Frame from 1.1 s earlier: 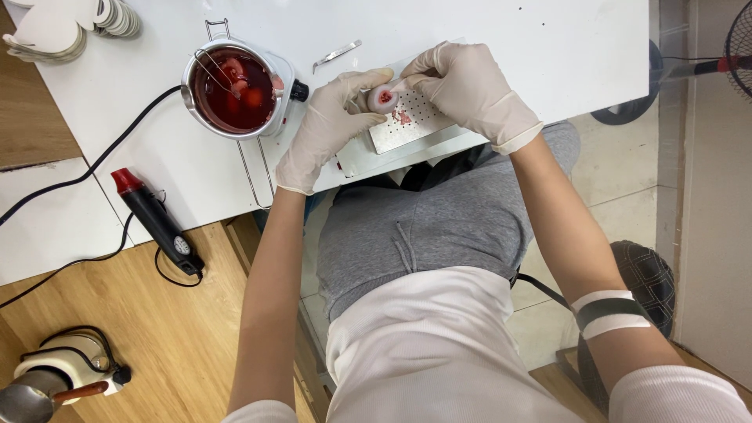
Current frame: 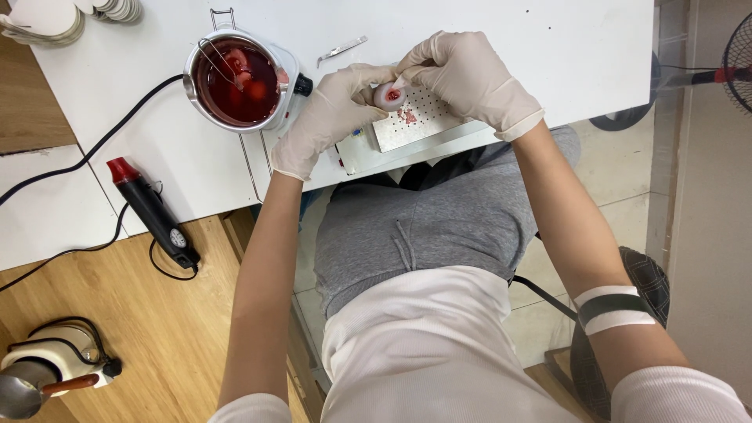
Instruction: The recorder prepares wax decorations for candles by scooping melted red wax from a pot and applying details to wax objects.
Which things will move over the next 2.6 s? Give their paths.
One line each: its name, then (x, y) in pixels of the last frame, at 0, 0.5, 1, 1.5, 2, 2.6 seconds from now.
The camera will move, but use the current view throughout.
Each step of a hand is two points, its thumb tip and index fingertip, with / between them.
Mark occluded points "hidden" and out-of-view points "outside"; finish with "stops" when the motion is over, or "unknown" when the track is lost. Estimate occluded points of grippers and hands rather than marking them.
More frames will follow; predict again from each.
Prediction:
small white tissue: (403, 82) (402, 84) (402, 87) (413, 83) (413, 102) (397, 108)
left hand: (395, 113)/(399, 73) (396, 115)/(403, 75) (392, 114)/(403, 73) (394, 120)/(400, 78) (398, 124)/(382, 77) (395, 122)/(382, 79)
right hand: (405, 76)/(404, 72) (407, 77)/(402, 72) (409, 81)/(405, 76) (426, 75)/(423, 69) (424, 103)/(422, 92) (403, 106)/(401, 102)

